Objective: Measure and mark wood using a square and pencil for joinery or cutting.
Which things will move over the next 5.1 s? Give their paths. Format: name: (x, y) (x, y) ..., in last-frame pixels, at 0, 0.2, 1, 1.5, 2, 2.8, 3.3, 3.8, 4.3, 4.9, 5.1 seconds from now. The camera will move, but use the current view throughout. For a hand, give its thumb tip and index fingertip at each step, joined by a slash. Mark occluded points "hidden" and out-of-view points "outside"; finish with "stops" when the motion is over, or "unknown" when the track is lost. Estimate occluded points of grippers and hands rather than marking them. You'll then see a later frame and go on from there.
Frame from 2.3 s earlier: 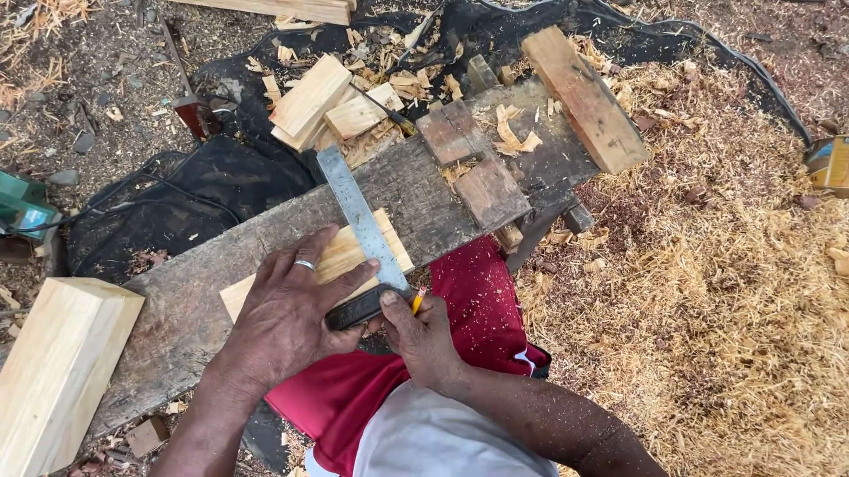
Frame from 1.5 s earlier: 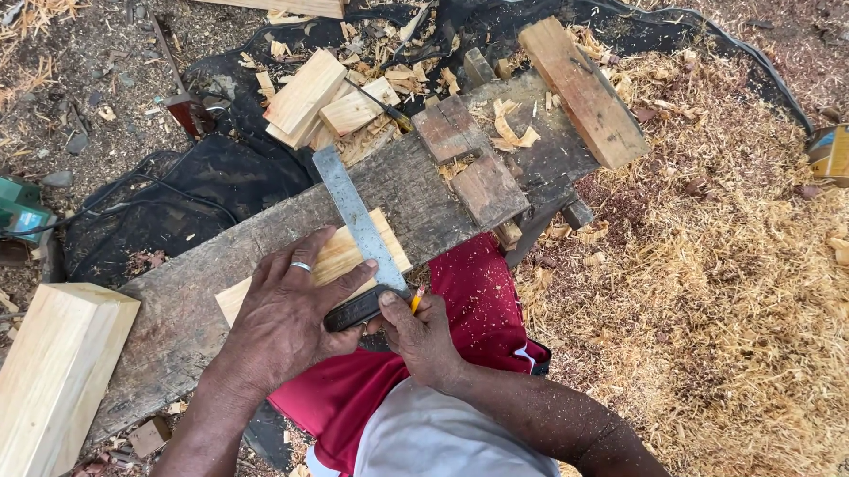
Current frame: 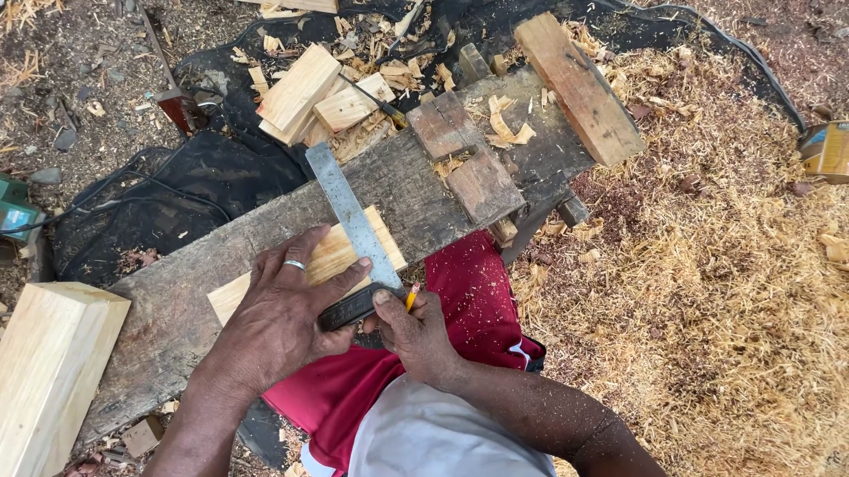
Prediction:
metal try square with black handle: (361, 241) (361, 242) (359, 239) (356, 241) (355, 242) (360, 232) (360, 257) (376, 231) (159, 291) (53, 362) (85, 354)
yellow pencil: (411, 298) (411, 297) (449, 298) (455, 249) (420, 254) (497, 260) (474, 252) (454, 245) (436, 240) (434, 202) (434, 199)
left hand: (350, 348)/(374, 264) (350, 348)/(373, 263) (350, 344)/(372, 263) (349, 347)/(370, 267) (352, 347)/(372, 267) (354, 339)/(373, 264) (361, 357)/(372, 282) (382, 333)/(385, 277) (168, 359)/(157, 357) (8, 405)/(10, 393) (48, 396)/(57, 381)
right hand: (380, 294)/(376, 324) (379, 295)/(377, 325) (422, 295)/(416, 310) (445, 244)/(433, 250) (392, 260)/(400, 255) (483, 262)/(480, 278) outside (737, 455)/outside (405, 283)/(393, 189) (423, 261)/(395, 177) (424, 254)/(396, 176)

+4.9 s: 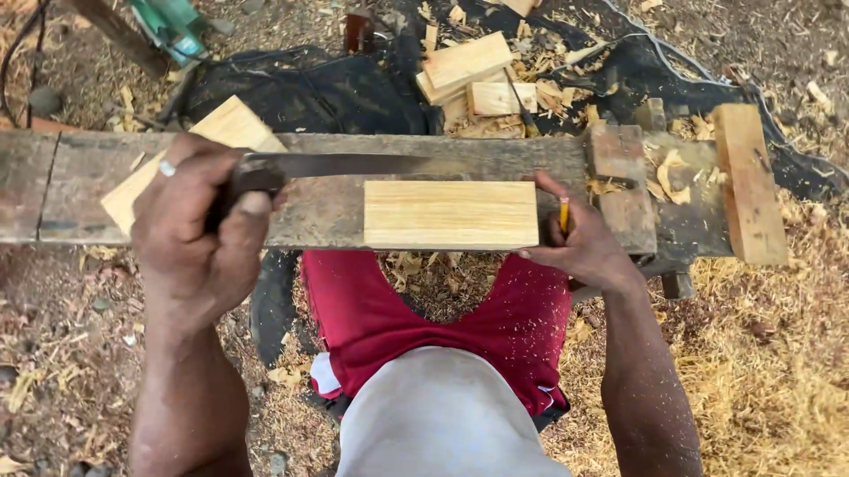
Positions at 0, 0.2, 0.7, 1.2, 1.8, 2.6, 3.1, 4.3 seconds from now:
metal try square with black handle: (299, 167) (321, 175) (373, 191) (503, 250) (512, 252) (519, 255) stops
yellow pencil: (564, 215) (567, 212) (563, 214) (566, 209) (578, 232) (571, 300) (558, 304) (544, 302)
pale wooden block: (451, 215) (451, 214) (452, 219) (456, 201) (429, 209) stops
left hand: (262, 181)/(253, 172) (282, 191)/(284, 184) (337, 209)/(344, 176) (465, 262)/(489, 231) (478, 257)/(509, 238) (485, 260)/(514, 239) stops
right hand: (523, 258)/(539, 177) (529, 254)/(543, 176) (519, 251)/(543, 178) (525, 253)/(556, 162) (530, 277)/(559, 196) (571, 299)/(580, 306) (559, 303)/(565, 303) (534, 298)/(545, 297)

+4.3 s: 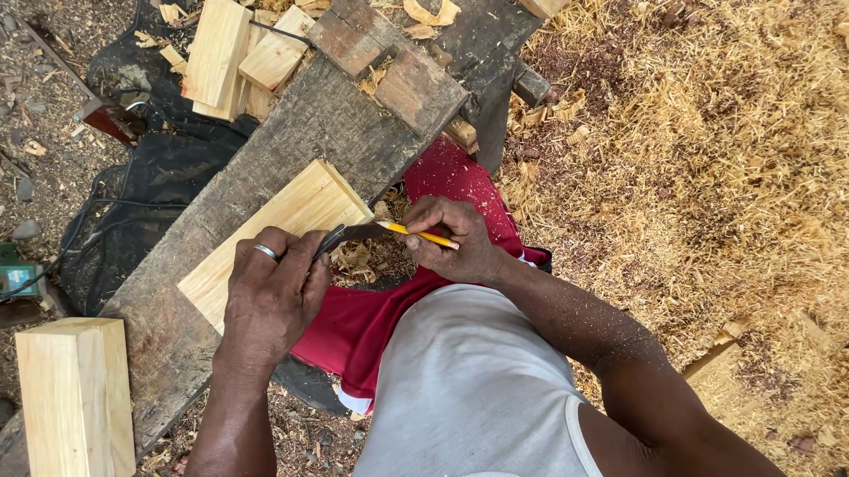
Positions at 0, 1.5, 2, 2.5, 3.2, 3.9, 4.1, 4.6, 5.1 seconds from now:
metal try square with black handle: (345, 233) (335, 242) (332, 244) (329, 246) (327, 247) outside (69, 339) (108, 341) (119, 336)
yellow pencil: (418, 235) (394, 251) (392, 252) (390, 254) (403, 253) (412, 189) (300, 196) (232, 216) (219, 216)
left hand: (324, 264)/(322, 231) (322, 269)/(320, 236) (323, 274)/(320, 238) (323, 273)/(319, 239) (324, 275)/(320, 240) (89, 397)/(79, 398) (160, 365)/(146, 367) (188, 349)/(146, 345) (190, 343)/(155, 343)
right hand: (407, 239)/(414, 230) (395, 253)/(388, 246) (393, 255)/(386, 246) (390, 256)/(381, 248) (387, 251)/(387, 248) (386, 254)/(386, 191) (346, 288)/(274, 211) (322, 290)/(225, 232) (309, 282)/(224, 237)

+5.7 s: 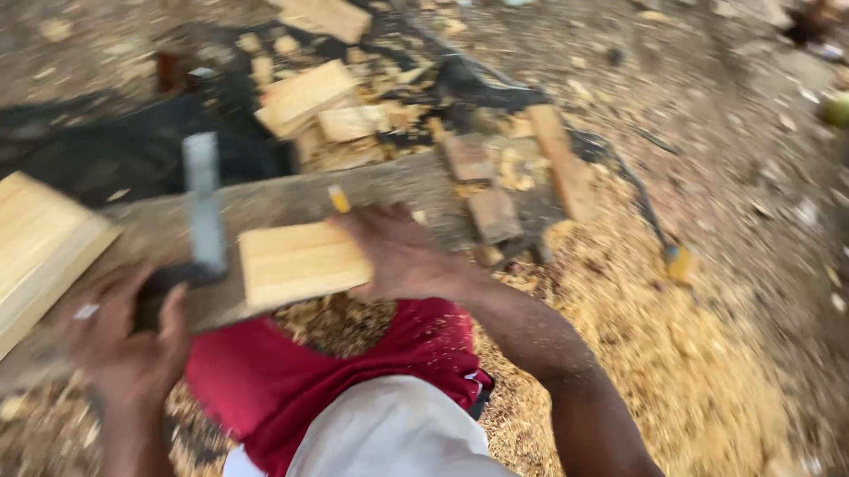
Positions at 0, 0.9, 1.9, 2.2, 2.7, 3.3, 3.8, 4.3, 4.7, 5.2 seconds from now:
metal try square with black handle: (206, 225) (214, 213) (214, 213) (214, 213) (214, 213) (215, 212) (193, 206) (176, 173) (283, 241) (262, 137)
yellow pencil: (340, 200) hidden (540, 203) (519, 204) (493, 201) (500, 216) (486, 237) (500, 233) (441, 202) (442, 199)
pale wooden block: (325, 258) (552, 168) (562, 170) stops
pale wooden block: (40, 258) outside (330, 235) (344, 238) stops
left hand: (176, 293)/(145, 278) (4, 282)/outside (316, 291)/(290, 191) (336, 286)/(327, 190) (201, 229)/(121, 139) (202, 288)/(155, 248) (220, 269)/(169, 244) (162, 260)/(143, 207) (240, 262)/(241, 229) (295, 190)/(288, 135)
right hand: (359, 293)/(338, 215) (544, 194)/(582, 149) (500, 219)/(530, 171) (481, 225)/(502, 183) (471, 219)/(479, 177) (531, 224)/(508, 215) (484, 236)/(479, 226) (492, 228)/(504, 227) (412, 203)/(413, 178) (408, 228)/(434, 154)

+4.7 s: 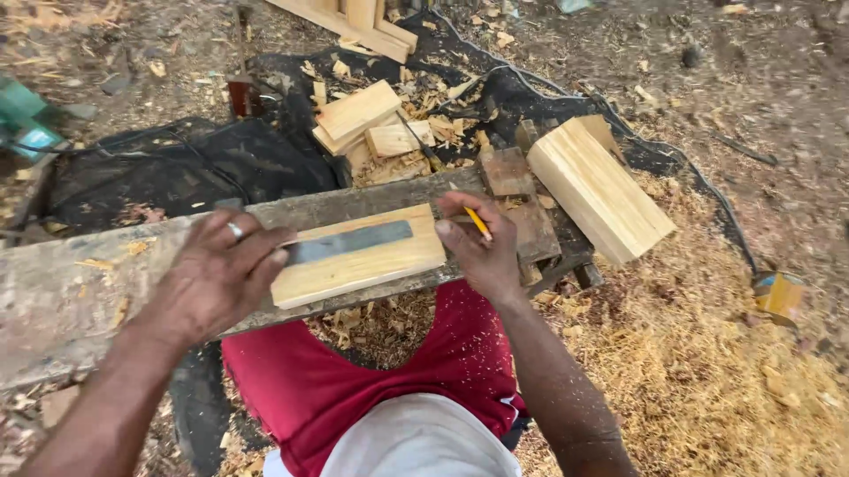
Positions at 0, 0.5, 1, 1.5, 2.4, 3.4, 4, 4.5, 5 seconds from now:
metal try square with black handle: (325, 246) (300, 153) (328, 226) (363, 298) (479, 221) (412, 279) (397, 291) (427, 319) (406, 306)
yellow pencil: (476, 221) (467, 218) (443, 292) (491, 274) (371, 302) (301, 315) (286, 342) (278, 345) (271, 349)
left hand: (285, 262)/(289, 233) (318, 200)/(321, 151) (376, 239)/(391, 218) (403, 293)/(425, 264) (342, 314)/(336, 306) (314, 313)/(294, 296) (298, 326)/(285, 325) unknown
right hand: (446, 220)/(451, 196) (432, 244)/(463, 174) (425, 307)/(400, 258) (459, 283)/(437, 290) (525, 228)/(523, 208) (464, 265)/(460, 246) (450, 282)/(450, 254) (463, 312)/(466, 290) (466, 295)/(462, 268)

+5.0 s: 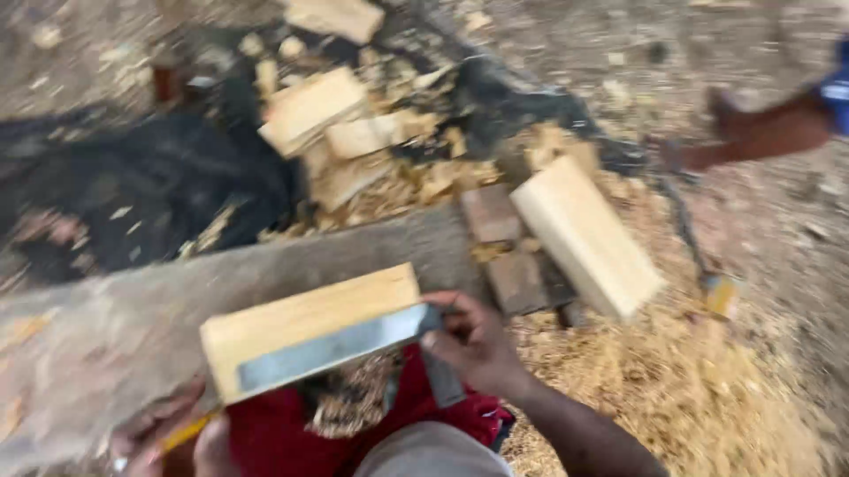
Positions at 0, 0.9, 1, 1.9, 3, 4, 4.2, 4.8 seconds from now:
metal try square with black handle: (358, 342) (376, 352) (366, 353) (375, 348) (395, 335) (357, 373) (353, 372) (374, 334)
yellow pencil: (186, 433) (196, 474) (196, 472) (188, 463) (204, 449) outside outside (192, 447)
left hand: (240, 422)/(231, 421) (230, 415)/(218, 398) unknown
right hand: (427, 340)/(423, 304) (449, 344)/(450, 305) (443, 346)/(444, 307) (441, 354)/(441, 319) (455, 340)/(455, 304) (432, 364)/(429, 329) (429, 363)/(425, 328) (436, 336)/(435, 300)

